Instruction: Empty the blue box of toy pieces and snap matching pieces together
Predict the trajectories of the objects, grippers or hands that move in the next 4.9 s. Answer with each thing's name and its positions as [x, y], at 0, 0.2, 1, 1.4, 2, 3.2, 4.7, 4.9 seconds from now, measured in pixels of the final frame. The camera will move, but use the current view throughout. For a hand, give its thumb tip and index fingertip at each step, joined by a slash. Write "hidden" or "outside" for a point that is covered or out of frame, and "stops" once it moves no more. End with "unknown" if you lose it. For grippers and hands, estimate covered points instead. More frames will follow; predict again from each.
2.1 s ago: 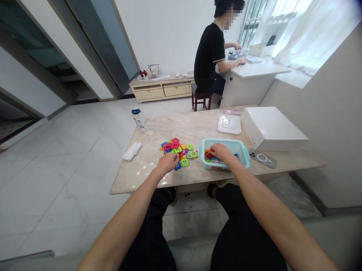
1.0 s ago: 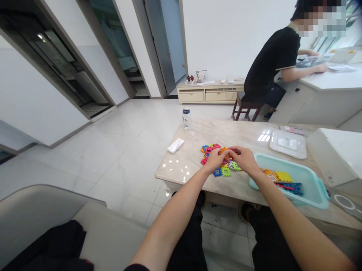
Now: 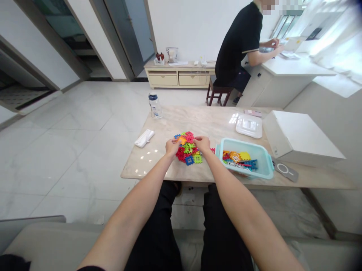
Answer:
small bunch of orange toy pieces: [182, 141] [184, 143] hidden hidden hidden [171, 147] stops
stack of orange toy pieces: [232, 157] [232, 157] [232, 157] [232, 157] [229, 153] [195, 145] [201, 149] [200, 148]
left hand: [183, 140]/[180, 140] [180, 141]/[181, 144] [190, 145]/[191, 146] [190, 146]/[191, 148] [190, 147]/[190, 150] [195, 138]/[198, 142] [203, 144]/[200, 148] [203, 145]/[199, 148]
right hand: [195, 140]/[194, 139] [193, 141]/[191, 140] [240, 156]/[244, 154] [227, 150]/[229, 146] [226, 152]/[224, 151] [198, 146]/[191, 142] [195, 157]/[197, 145] [194, 154]/[198, 148]

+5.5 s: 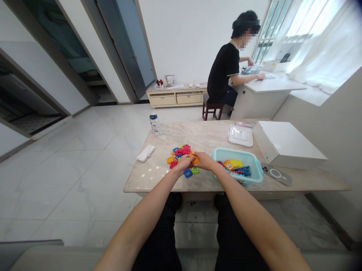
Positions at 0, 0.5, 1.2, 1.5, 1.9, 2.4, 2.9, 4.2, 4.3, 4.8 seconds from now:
stack of orange toy pieces: [194, 159] [194, 157] [189, 152] [188, 152] [184, 155] [188, 153] stops
bunch of yellow toy gears: [237, 163] [237, 163] [237, 163] [237, 163] [237, 163] [237, 163] hidden [223, 159] stops
left hand: [196, 158]/[195, 158] [197, 157]/[195, 158] [188, 152]/[187, 153] [175, 152]/[176, 154] [173, 159]/[171, 160] [175, 165]/[175, 166] [183, 159]/[181, 155] [181, 161]/[181, 158] [180, 161]/[180, 159] [177, 161]/[180, 161]
right hand: [191, 165]/[191, 160] [191, 164]/[192, 155] [190, 152]/[190, 152] [189, 150]/[190, 151] [186, 152]/[187, 152] [190, 153]/[190, 152] [230, 152]/[228, 150] [218, 160]/[229, 159] [218, 161]/[226, 160] [216, 165]/[222, 161]

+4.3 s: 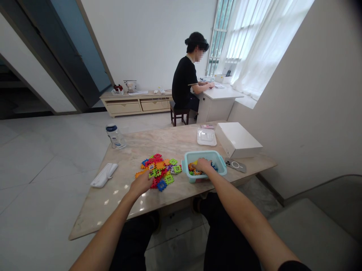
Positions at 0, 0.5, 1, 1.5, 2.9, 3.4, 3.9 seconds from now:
bunch of yellow toy gears: [195, 163] [194, 165] [193, 167] [193, 167] [193, 151] [166, 160] [160, 167]
left hand: [152, 177]/[152, 174] [149, 178]/[151, 176] [153, 180]/[154, 179] [159, 181]/[160, 182] [163, 179]/[163, 180] [149, 169]/[150, 170] [159, 168]/[156, 170]
right hand: [191, 166]/[198, 164] [190, 172]/[195, 165] [193, 175]/[196, 168] [194, 176]/[194, 168] [190, 154]/[192, 152] [160, 165]/[163, 164] unknown

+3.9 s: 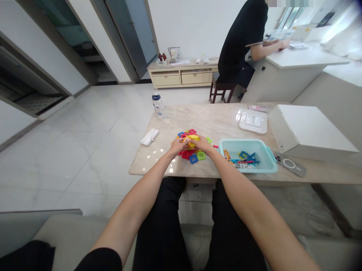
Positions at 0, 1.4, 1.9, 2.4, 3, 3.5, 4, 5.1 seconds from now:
light blue plastic box: [248, 157] [248, 157] [248, 157] [248, 157] [245, 155] [243, 153] stops
left hand: [192, 140]/[189, 141] [181, 135]/[179, 137] [183, 141]/[181, 142] [179, 145]/[178, 142] [191, 136]/[189, 134] [195, 140]/[194, 138] [190, 140]/[187, 134] [193, 144]/[191, 140]

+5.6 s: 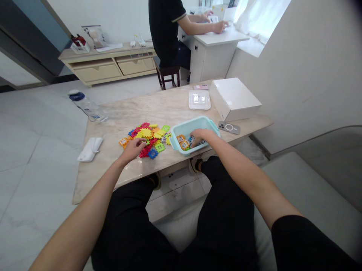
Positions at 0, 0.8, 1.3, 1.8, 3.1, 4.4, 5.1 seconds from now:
bunch of light blue and grey toy pieces: hidden [194, 141] [193, 138] [192, 138] [143, 131] [142, 135] [146, 129]
right hand: [194, 148]/[191, 138] [199, 147]/[192, 139] [197, 147]/[190, 140] [194, 142]/[190, 136] [138, 133]/[141, 132] [139, 137]/[142, 134] [146, 133]/[149, 128]

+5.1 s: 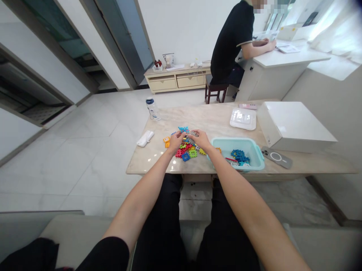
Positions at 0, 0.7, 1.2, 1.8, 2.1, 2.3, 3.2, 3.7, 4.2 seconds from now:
bunch of light blue and grey toy pieces: [186, 132] [196, 136] [196, 138] [196, 139] [202, 138] stops
left hand: [187, 131]/[186, 134] [183, 138]/[181, 141] [183, 137]/[181, 140] [181, 140]/[182, 141] [179, 141]/[180, 142] [178, 141]/[177, 139] [188, 137]/[188, 136] stops
right hand: [187, 135]/[190, 133] [196, 129]/[195, 130] [194, 134]/[196, 132] [196, 134]/[193, 133] [202, 128]/[198, 128] [215, 128]/[211, 127] [240, 161]/[237, 157] [242, 160]/[238, 156] [239, 158]/[236, 152]

